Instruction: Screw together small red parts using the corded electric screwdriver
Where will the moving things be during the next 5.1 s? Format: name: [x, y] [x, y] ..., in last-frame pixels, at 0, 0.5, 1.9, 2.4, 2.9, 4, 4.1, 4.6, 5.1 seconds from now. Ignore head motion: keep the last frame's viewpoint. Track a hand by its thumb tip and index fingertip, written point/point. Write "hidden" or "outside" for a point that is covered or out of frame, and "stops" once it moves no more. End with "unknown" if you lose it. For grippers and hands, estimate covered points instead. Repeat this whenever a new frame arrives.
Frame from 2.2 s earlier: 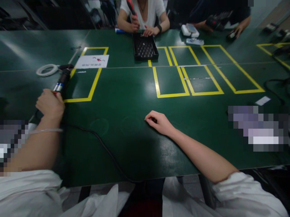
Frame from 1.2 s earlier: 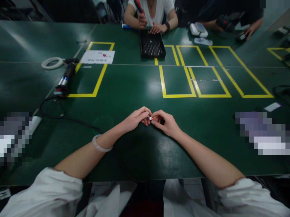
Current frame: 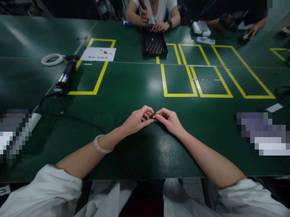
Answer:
black corded electric screwdriver: [66, 76] [66, 76] [66, 76] [82, 79] [95, 81] [153, 100] [153, 100] [153, 99] [139, 92]
small red and silver part: [154, 117] [153, 115] [152, 115] [152, 116] [151, 114] [152, 115] [152, 115] [153, 114] [133, 107]
left hand: [155, 121]/[153, 115] [153, 117]/[152, 115] [94, 84]/[75, 76] unknown

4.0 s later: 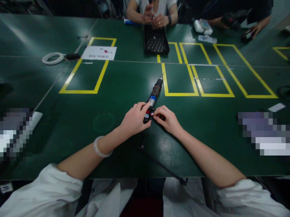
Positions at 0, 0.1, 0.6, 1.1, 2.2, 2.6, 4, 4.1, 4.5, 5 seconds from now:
black corded electric screwdriver: [154, 99] [154, 99] [154, 98] [139, 91] [76, 75] stops
small red and silver part: [153, 114] [153, 114] [153, 113] [134, 106] [76, 87] hidden [154, 114] [154, 114] [155, 116] [155, 113]
left hand: [149, 120]/[152, 104] [149, 120]/[152, 104] [153, 116]/[151, 102] [136, 108]/[133, 94] [81, 90]/[72, 84] [74, 82]/[70, 80] [154, 115]/[153, 115] [154, 114]/[153, 115] [156, 121]/[154, 115] [154, 116]/[153, 113]

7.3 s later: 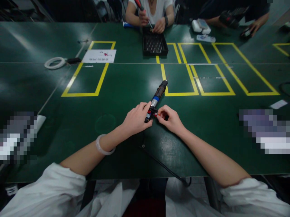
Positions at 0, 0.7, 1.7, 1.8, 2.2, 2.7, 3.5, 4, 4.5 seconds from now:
black corded electric screwdriver: [156, 99] [157, 99] [119, 89] [107, 85] [76, 80] stops
small red and silver part: [155, 115] [154, 114] [115, 101] [105, 97] [78, 92] [76, 91] [154, 118] [153, 117] [153, 116]
left hand: [151, 119]/[152, 104] [152, 119]/[152, 103] [119, 102]/[112, 91] [109, 98]/[101, 88] [84, 91]/[71, 86] [80, 94]/[70, 91] [154, 118]/[157, 105] [153, 121]/[152, 114] [153, 119]/[152, 116]
right hand: [158, 117]/[159, 116] [157, 116]/[154, 116] [157, 118]/[153, 116] [157, 118]/[153, 116] [156, 118]/[153, 117] [156, 118]/[153, 117] stops

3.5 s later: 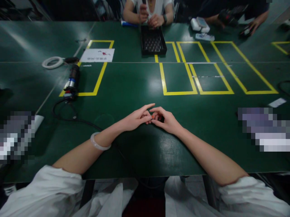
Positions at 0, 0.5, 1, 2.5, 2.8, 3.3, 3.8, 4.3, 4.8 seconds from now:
black corded electric screwdriver: [72, 81] [72, 81] [72, 81] [72, 81] [72, 81] [72, 81] [72, 81] [73, 80] [120, 90]
left hand: [152, 117]/[155, 104] [152, 120]/[150, 113] [151, 118]/[150, 115] [151, 118]/[149, 118] [152, 120]/[150, 116] [151, 120]/[150, 116] [103, 88]/[93, 78] [80, 98]/[72, 91] [124, 108]/[117, 95]

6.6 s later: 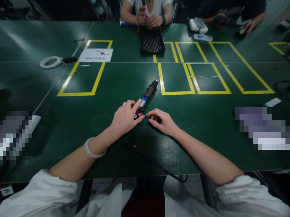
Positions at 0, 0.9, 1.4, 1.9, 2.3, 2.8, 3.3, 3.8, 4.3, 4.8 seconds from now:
black corded electric screwdriver: [145, 99] [72, 78] stops
small red and silver part: [141, 115] hidden hidden hidden [150, 115] stops
left hand: [143, 116]/[140, 100] [81, 90]/[69, 84] [76, 91]/[66, 87] [104, 85]/[106, 85] [150, 116]/[153, 105] [148, 113]/[149, 114] [151, 118]/[149, 113] [150, 118]/[149, 114] [150, 118]/[149, 114] [147, 113]/[147, 112]

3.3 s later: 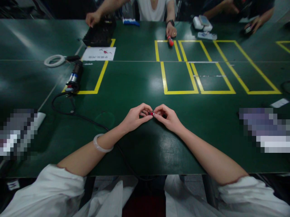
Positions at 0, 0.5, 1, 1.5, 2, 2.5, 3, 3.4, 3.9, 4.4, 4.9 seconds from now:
black corded electric screwdriver: [74, 77] [74, 77] [74, 77] [74, 77] [74, 77] [75, 77] [120, 90] [148, 98] [151, 100] [151, 99] [141, 98]
small red and silver part: [152, 113] [152, 113] [152, 114] [152, 113] [151, 114] [152, 113] [152, 112] [153, 111] [152, 114] [152, 114] [136, 112]
left hand: [153, 117]/[152, 112] [153, 117]/[151, 113] [153, 117]/[151, 113] [149, 112]/[149, 111] [89, 90]/[74, 79] [83, 95]/[76, 87] [127, 109]/[120, 96] [148, 119]/[146, 103] [149, 122]/[148, 104] [154, 117]/[148, 102] [138, 114]/[134, 99]

